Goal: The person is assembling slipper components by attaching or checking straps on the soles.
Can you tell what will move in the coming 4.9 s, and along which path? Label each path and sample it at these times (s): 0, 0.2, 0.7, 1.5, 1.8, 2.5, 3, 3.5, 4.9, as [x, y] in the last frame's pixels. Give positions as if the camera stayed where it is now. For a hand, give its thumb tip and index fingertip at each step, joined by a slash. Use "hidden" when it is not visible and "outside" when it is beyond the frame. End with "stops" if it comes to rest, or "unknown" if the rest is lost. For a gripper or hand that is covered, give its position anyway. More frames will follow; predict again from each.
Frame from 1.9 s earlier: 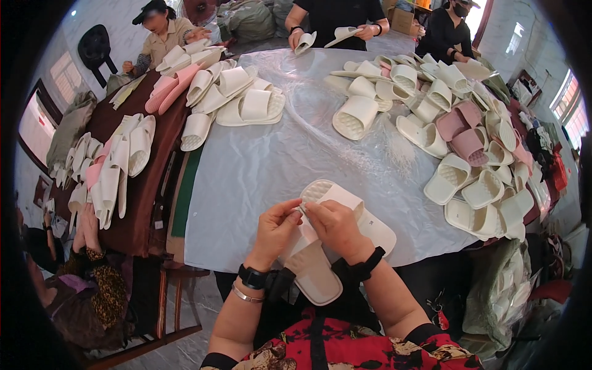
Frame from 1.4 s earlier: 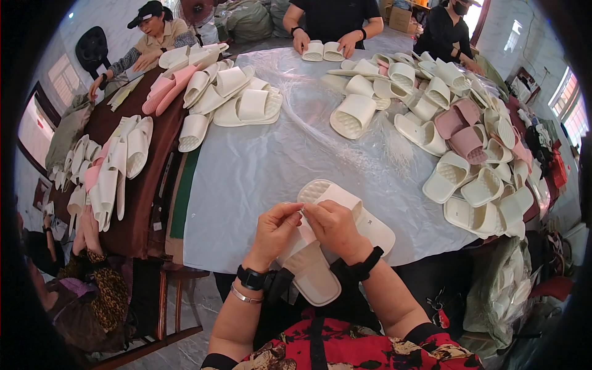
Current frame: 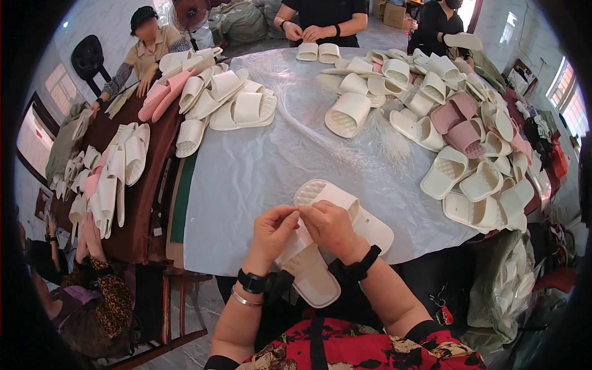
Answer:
cream slide slipper: [308, 265] [308, 265] [308, 265] [303, 255] [390, 145] hidden hidden hidden hidden
cream slide slipper: [352, 213] [352, 213] [331, 210] [350, 195] [455, 91] hidden hidden hidden hidden
cream slide slipper: hidden hidden hidden hidden hidden hidden [109, 194] [120, 193] [280, 235]
cream slide slipper: hidden hidden hidden hidden hidden hidden [115, 171] [127, 166] [303, 202]
left hand: [296, 216]/[298, 209] [298, 210]/[299, 210] [286, 206]/[287, 206] [215, 203]/[219, 207] [231, 212]/[233, 217] [240, 204]/[242, 206] [126, 214]/[109, 212] [131, 222]/[112, 213] [234, 221]/[225, 209]
right hand: [306, 218]/[303, 210] [306, 219]/[307, 217] [327, 217]/[328, 204] [366, 217]/[382, 209] [468, 134]/[480, 142] [360, 222]/[363, 211] [340, 248]/[340, 227] [339, 247]/[338, 226] [313, 244]/[314, 225]

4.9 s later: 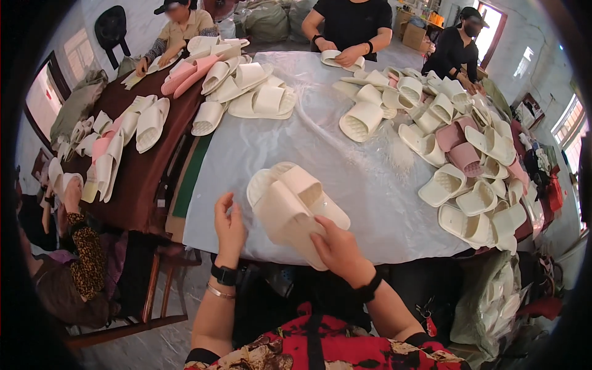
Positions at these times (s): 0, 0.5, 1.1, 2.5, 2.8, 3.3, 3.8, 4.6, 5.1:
cream slide slipper: [287, 220] [280, 225] [259, 213] stops
thin clear plastic tie: hidden hidden [364, 182] [333, 264] [333, 298] [349, 306] hidden hidden [289, 283]
left hand: [240, 205]/[233, 192] [265, 215]/[258, 190] [308, 221]/[309, 195] [328, 264]/[334, 262] [326, 302]/[325, 294] [235, 333]/[234, 328] [267, 235]/[265, 232] [266, 279]/[263, 272] [270, 289]/[263, 278]
right hand: [315, 235]/[319, 216] [327, 221]/[332, 206] [361, 189]/[366, 188] [333, 276]/[328, 258] [340, 300]/[338, 297] [360, 310]/[359, 305] [297, 154]/[292, 149] [288, 253]/[289, 247] [301, 285]/[309, 279]

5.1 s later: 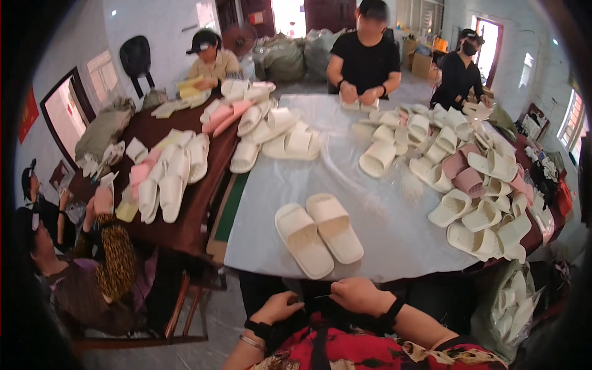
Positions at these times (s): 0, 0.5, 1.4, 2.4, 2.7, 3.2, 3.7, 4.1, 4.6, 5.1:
cream slide slipper: [303, 240] [303, 240] [304, 237] [306, 231] [309, 233] [305, 228] [310, 228] [318, 231] stops
thin clear plastic tie: [321, 296] [326, 247] [307, 238] [289, 250] [332, 239] [316, 239] [300, 223] [297, 224] [296, 224] [294, 219]
left hand: [302, 304]/[295, 296] [267, 237]/[267, 231] [300, 222]/[302, 227] [300, 223]/[297, 224] [298, 220]/[299, 224] [302, 223]/[305, 229] [300, 224]/[300, 223] [295, 223]/[295, 223] [294, 223]/[294, 223] [293, 219]/[293, 217]
right hand: [331, 298]/[339, 292] [332, 252]/[335, 253] [308, 241]/[314, 242] [309, 272]/[301, 263] [337, 250]/[336, 243] [320, 239]/[319, 238] [321, 254]/[316, 248] [312, 274]/[297, 262] [324, 257]/[313, 249] [363, 212]/[363, 205]

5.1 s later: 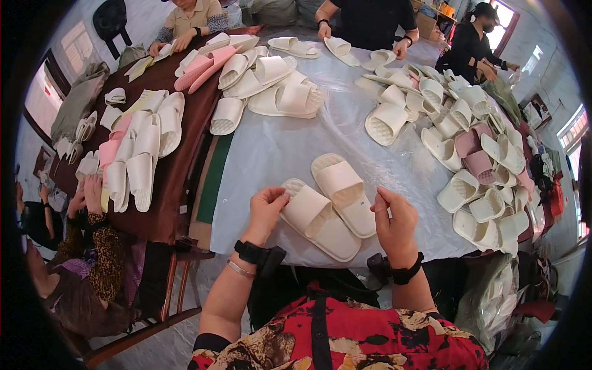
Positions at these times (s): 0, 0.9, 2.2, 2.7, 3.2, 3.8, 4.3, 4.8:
thin clear plastic tie: [289, 193] [318, 167] [299, 182] [298, 180] [297, 184] [319, 167] [329, 169] [330, 173]
left hand: [287, 194]/[286, 191] [318, 167]/[316, 167] [298, 178]/[296, 179] [297, 177]/[295, 178] [296, 180]/[294, 181] [318, 166]/[315, 165] [327, 170]/[325, 169] [329, 173]/[328, 175]
right hand: [378, 200]/[378, 191] [365, 225]/[368, 227] [350, 274]/[360, 270] [367, 265]/[371, 262] [359, 214]/[359, 210] [369, 220]/[371, 202] [366, 230]/[368, 228] [348, 202]/[350, 201]

